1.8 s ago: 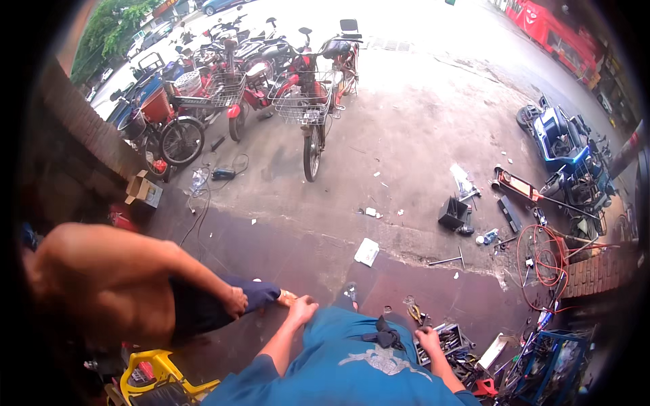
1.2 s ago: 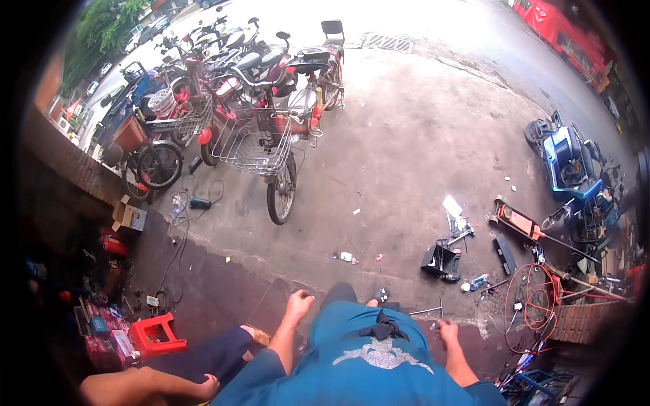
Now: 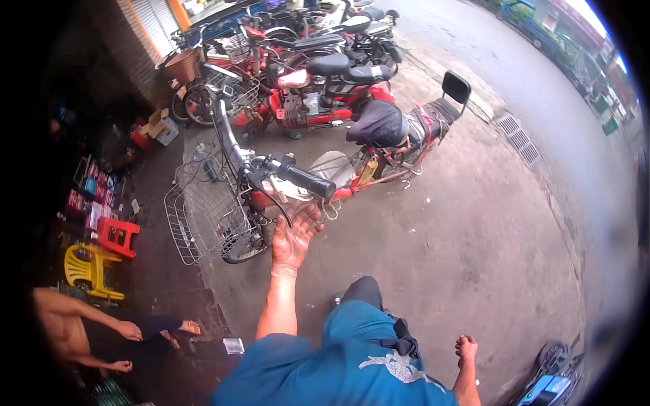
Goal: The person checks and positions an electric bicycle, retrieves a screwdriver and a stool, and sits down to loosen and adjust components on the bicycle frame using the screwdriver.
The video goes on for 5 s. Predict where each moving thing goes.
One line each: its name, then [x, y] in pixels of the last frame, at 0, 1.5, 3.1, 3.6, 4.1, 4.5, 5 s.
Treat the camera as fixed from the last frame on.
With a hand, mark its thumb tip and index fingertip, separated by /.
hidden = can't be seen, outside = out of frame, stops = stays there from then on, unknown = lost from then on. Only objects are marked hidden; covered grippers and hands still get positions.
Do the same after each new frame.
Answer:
red electric bicycle with wire basket: [330, 178] [315, 180] hidden hidden [330, 186] [328, 184] [322, 185]
bunch of keys: hidden [261, 116] hidden hidden [276, 119] stops
left hand: [277, 219]/[300, 203] [261, 231]/[215, 235] unknown
right hand: [461, 337]/[461, 336] [252, 108]/[255, 121] unknown

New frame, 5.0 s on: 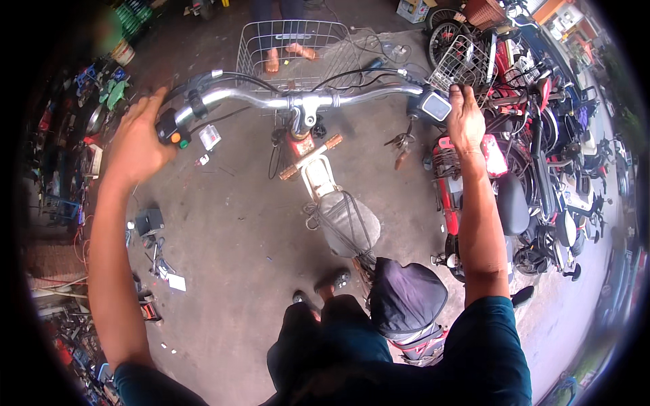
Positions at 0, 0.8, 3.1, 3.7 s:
red electric bicycle with wire basket: [340, 213] [346, 206] [355, 224] [342, 228]
right hand: [459, 87]/[457, 87] [447, 85]/[444, 97] [476, 89]/[486, 94] [473, 87]/[477, 81]

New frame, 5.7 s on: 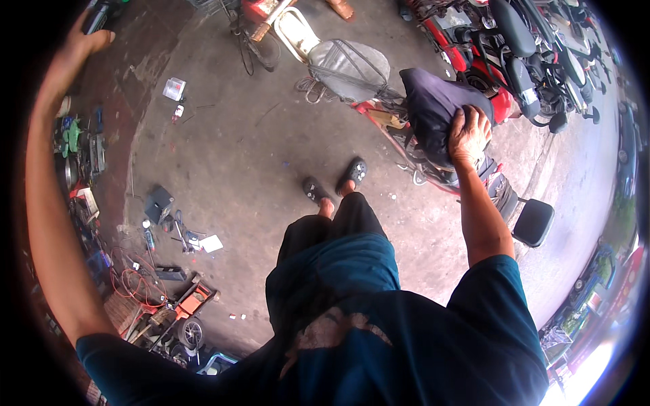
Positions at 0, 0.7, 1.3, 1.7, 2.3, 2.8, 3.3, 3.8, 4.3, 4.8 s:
red electric bicycle with wire basket: [350, 73] [354, 71] [83, 83] stops
right hand: [460, 113]/[470, 105] [465, 114]/[473, 108] [364, 157]/[365, 152] [272, 220]/[273, 214] [203, 245]/[206, 238] [173, 225]/[179, 222] [146, 217]/[152, 216] [137, 170]/[142, 168] [107, 150]/[113, 145] [86, 145]/[88, 139]

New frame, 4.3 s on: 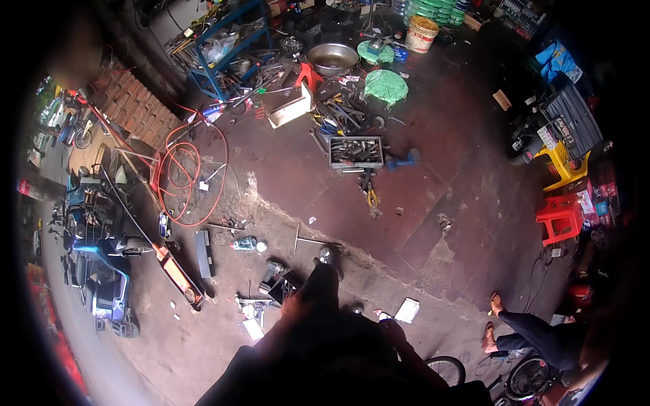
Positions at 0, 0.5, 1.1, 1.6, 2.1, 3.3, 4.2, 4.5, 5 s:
left hand: [314, 301]/[305, 292] [314, 281]/[313, 278] [313, 252]/[308, 256] [290, 253]/[287, 259] [285, 173]/[283, 175] [402, 165]/[400, 165] [452, 208]/[452, 206] [473, 263]/[472, 260] [417, 365]/[419, 362]
right hand: [377, 324]/[379, 322] [394, 268]/[400, 267] [437, 230]/[437, 233] [456, 253]/[454, 259] [390, 313]/[385, 313] [276, 256]/[275, 258] [326, 228]/[323, 228] [353, 229]/[349, 228] [319, 317]/[319, 308]

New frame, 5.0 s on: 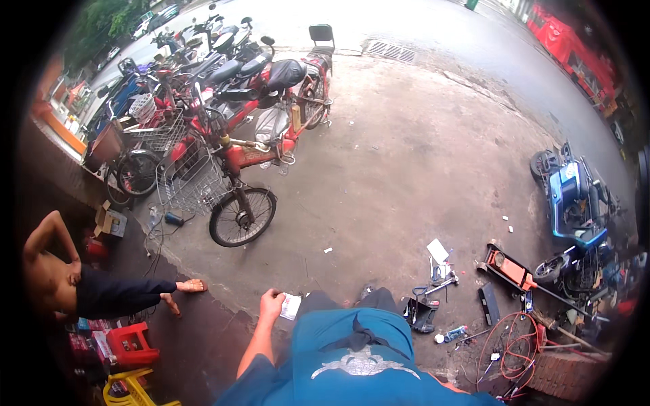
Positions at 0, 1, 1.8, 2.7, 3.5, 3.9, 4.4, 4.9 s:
left hand: [284, 295]/[281, 293] [272, 133]/[268, 133] [288, 143]/[283, 149] [347, 153]/[350, 158] [333, 6]/[322, 5] [396, 8]/[381, 6] [401, 19]/[381, 20] [371, 65]/[339, 76]
right hand: [409, 381]/[407, 378] [379, 190]/[381, 194] [265, 89]/[260, 88] [219, 84]/[207, 85] [319, 124]/[316, 131] [346, 148]/[342, 157] [361, 187]/[357, 196] [342, 243]/[338, 251]

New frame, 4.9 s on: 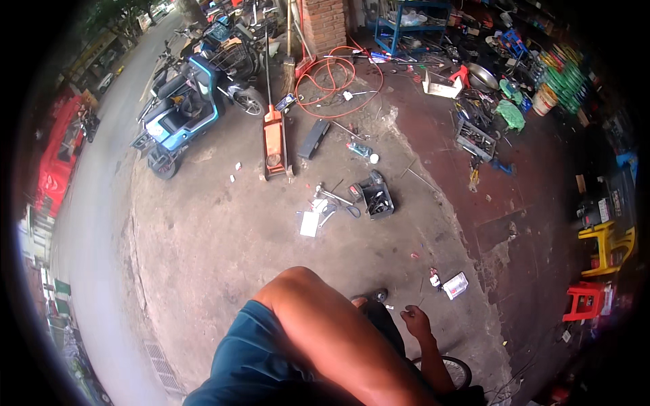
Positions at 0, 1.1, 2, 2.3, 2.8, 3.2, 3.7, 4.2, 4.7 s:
left hand: outside [510, 268]/[524, 297] [608, 130]/[610, 157] [618, 130]/[618, 152] [576, 49]/[581, 63] [543, 8]/[554, 19] [525, 6]/[536, 11] [473, 45]/[476, 50] [431, 38]/[429, 40]
right hand: [400, 313]/[406, 308] [433, 264]/[436, 265] [484, 236]/[483, 240] [487, 224]/[486, 228] [484, 201]/[482, 207] [487, 173]/[484, 179] [495, 137]/[493, 142] [491, 126]/[489, 129] [468, 81]/[467, 84]

